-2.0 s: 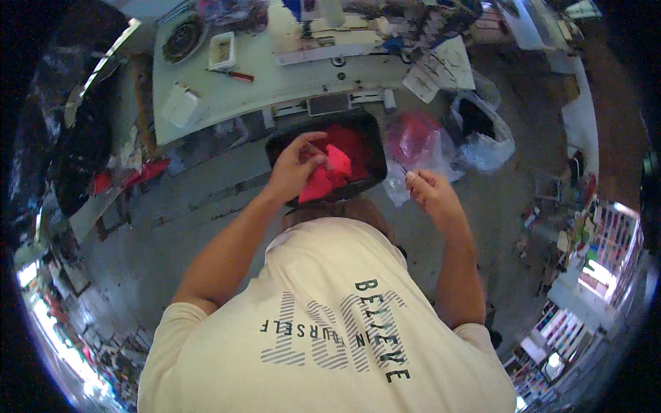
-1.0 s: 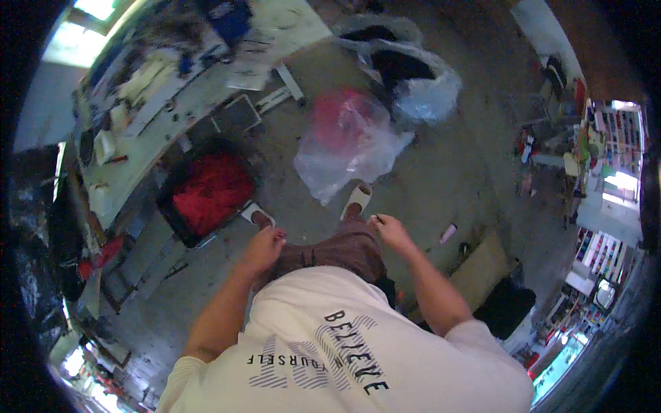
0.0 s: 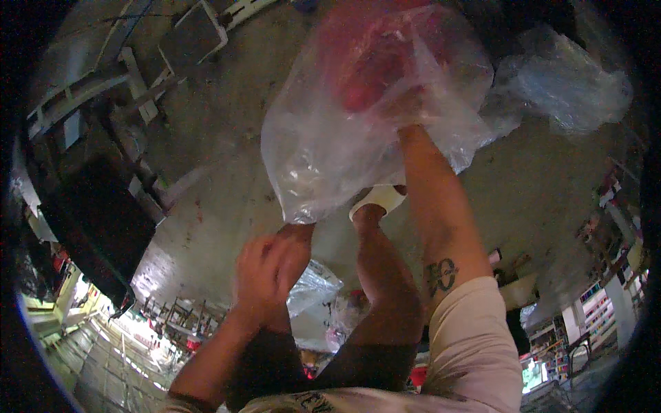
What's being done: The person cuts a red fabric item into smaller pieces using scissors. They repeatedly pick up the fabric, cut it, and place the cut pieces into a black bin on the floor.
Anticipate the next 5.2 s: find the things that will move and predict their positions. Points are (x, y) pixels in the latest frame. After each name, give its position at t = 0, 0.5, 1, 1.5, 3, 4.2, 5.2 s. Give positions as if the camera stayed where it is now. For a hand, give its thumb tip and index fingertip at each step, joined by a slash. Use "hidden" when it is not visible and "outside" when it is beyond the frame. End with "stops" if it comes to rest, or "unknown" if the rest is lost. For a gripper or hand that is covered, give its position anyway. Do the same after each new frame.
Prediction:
small black thread snips: (415, 240) (437, 278) (464, 332) hidden hidden (550, 393) (530, 314)
chain of stitched red fabric pieces: hidden (434, 128) (436, 315) outside (404, 298) (488, 362) (457, 235)
left hand: (290, 262)/(290, 238) (282, 305)/(278, 292) (304, 366)/(300, 351) (390, 406)/(401, 382) outside/(406, 411) (405, 388)/(412, 373) (391, 209)/(386, 208)
right hand: (388, 102)/(392, 85) (438, 146)/(440, 138) (437, 347)/(442, 321) unknown

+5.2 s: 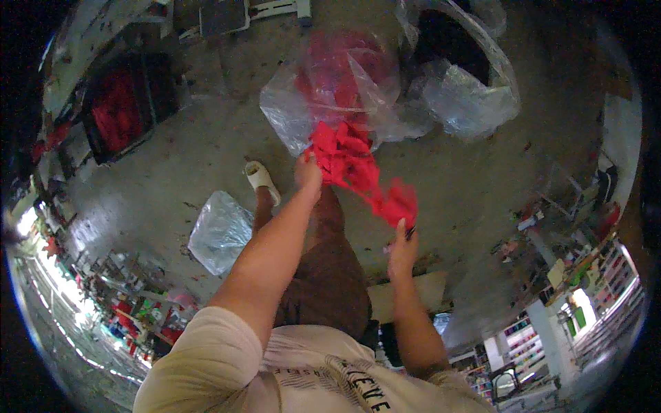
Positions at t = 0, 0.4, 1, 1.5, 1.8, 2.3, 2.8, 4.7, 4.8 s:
small black thread snips: (409, 233) (391, 204) (422, 197) (470, 236) hidden hidden hidden hidden (416, 34)
chain of stitched red fabric pieces: (351, 170) (306, 178) (247, 220) (267, 266) (413, 331) outside hidden (48, 279) (33, 256)
left hand: (313, 154)/(311, 157) (249, 202)/(263, 193) (127, 334)/(123, 295) (126, 311)/(119, 283) (237, 136)/(231, 116) (392, 249)/(421, 231) unknown
right hand: (400, 220)/(397, 221) (385, 192)/(383, 198) (412, 184)/(404, 185) (460, 218)/(444, 214) unknown

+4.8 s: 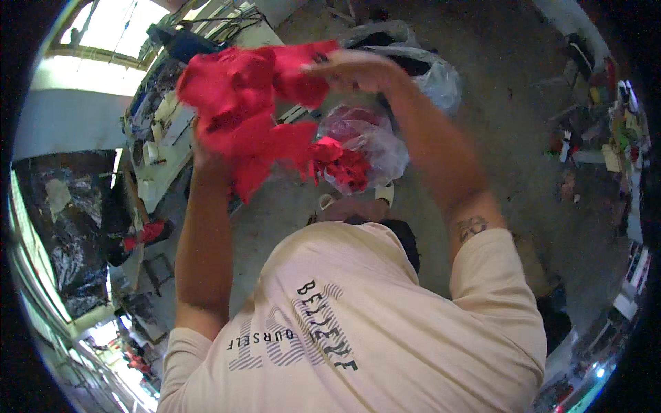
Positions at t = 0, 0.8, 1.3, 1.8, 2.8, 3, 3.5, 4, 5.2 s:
small black thread snips: (320, 59) (311, 120) (307, 147) (307, 144) (307, 151) (306, 153) (303, 150) (306, 150) (303, 175)
chain of stitched red fabric pieces: (248, 108) (229, 106) (229, 105) (224, 103) (220, 110) (221, 109) (217, 108) (217, 111) (181, 226)
left hand: (222, 98)/(235, 84) (156, 82)/(182, 62) (154, 84)/(181, 63) (156, 84)/(185, 62) (154, 93)/(185, 67) (158, 91)/(191, 63) (157, 95)/(188, 69) (157, 96)/(188, 70) (138, 250)/(144, 220)
right hand: (308, 74)/(315, 77) (300, 187)/(300, 183) (304, 150)/(310, 146) (309, 146)/(313, 143) (311, 154)/(310, 147) (310, 155)/(310, 149) (307, 153)/(308, 149) (308, 155)/(312, 149) (297, 187)/(288, 177)

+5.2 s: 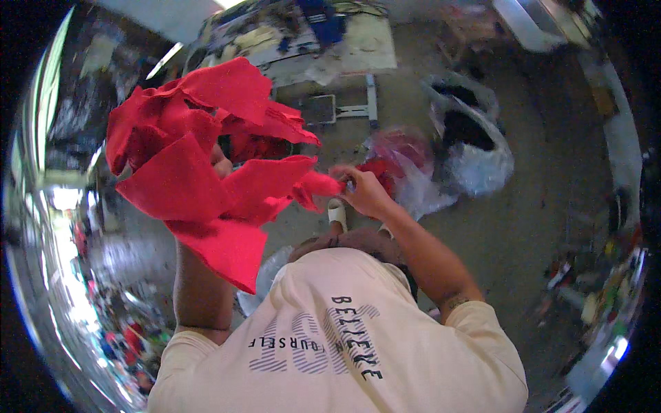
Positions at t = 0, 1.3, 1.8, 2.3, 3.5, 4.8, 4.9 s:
small black thread snips: (349, 185) (197, 91) (174, 102) hidden (148, 88) (216, 105) (196, 104)
chain of stitched red fabric pieces: (212, 165) (152, 163) (174, 150) (178, 140) (166, 128) (216, 137) (210, 135)
left hand: (155, 165)/(178, 138) (141, 160)/(150, 152) (184, 149)/(194, 155) (179, 139)/(192, 140) (177, 136)/(175, 125) (191, 151)/(191, 152) (197, 156)/(197, 149)
right hand: (338, 192)/(335, 178) (190, 105)/(200, 100) (170, 115)/(176, 110) (183, 142)/(190, 136) (152, 93)/(155, 91) (210, 110)/(215, 111) (192, 109)/(196, 111)

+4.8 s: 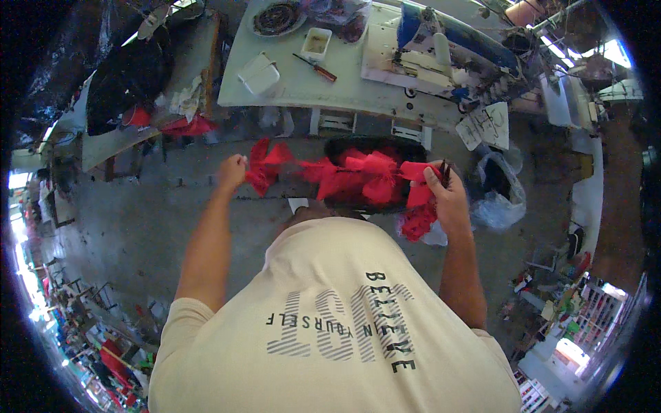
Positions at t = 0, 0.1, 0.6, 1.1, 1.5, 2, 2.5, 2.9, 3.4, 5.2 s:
small black thread snips: (445, 173) (441, 171) (429, 185) (417, 176) (407, 170) (394, 161) (375, 162) (356, 164) hidden hidden
chain of stitched red fabric pieces: (356, 178) (355, 177) (333, 171) (359, 172) (299, 146) (253, 170) (211, 178) (153, 186) (111, 149) outside
left hand: (247, 162)/(243, 163) (261, 174)/(258, 161) (309, 156)/(323, 141) (369, 140)/(392, 106) (207, 88)/(246, 5) (82, 158)/(96, 170) (95, 194)/(106, 186) (42, 206)/(33, 191) unknown
right hand: (426, 172)/(424, 172) (421, 170)/(416, 170) (410, 180)/(411, 184) (386, 200)/(385, 176) (366, 204)/(357, 163) (377, 171)/(369, 151) (351, 169)/(357, 146) (332, 160)/(338, 155) (272, 124)/(263, 100) outside

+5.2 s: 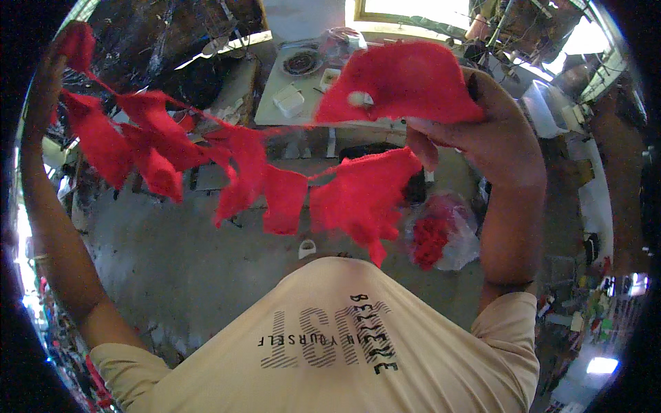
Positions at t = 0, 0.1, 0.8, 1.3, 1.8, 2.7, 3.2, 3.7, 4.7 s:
small black thread snips: hidden (469, 74) (477, 106) (454, 147) (427, 134) (333, 167) (422, 176) (416, 44) (427, 193)
chain of stitched red fabric pieces: (263, 170) (270, 172) (368, 175) (357, 178) (351, 188) (266, 166) (246, 152) (324, 140) (379, 172)
left hand: (76, 51)/(91, 34) (125, 48)/(135, 29) (345, 182)/(347, 168) (329, 135)/(319, 143) (308, 180)/(298, 169) (235, 118)/(217, 128) (204, 123)/(185, 116) (334, 150)/(339, 147) (380, 154)/(376, 166)
right hand: (416, 122)/(403, 98) (410, 114)/(399, 95) (411, 121)/(400, 114) (398, 155)/(399, 137) (378, 154)/(375, 137) (293, 182)/(296, 157) (440, 152)/(426, 157) (390, 37)/(377, 43) (427, 169)/(422, 173)

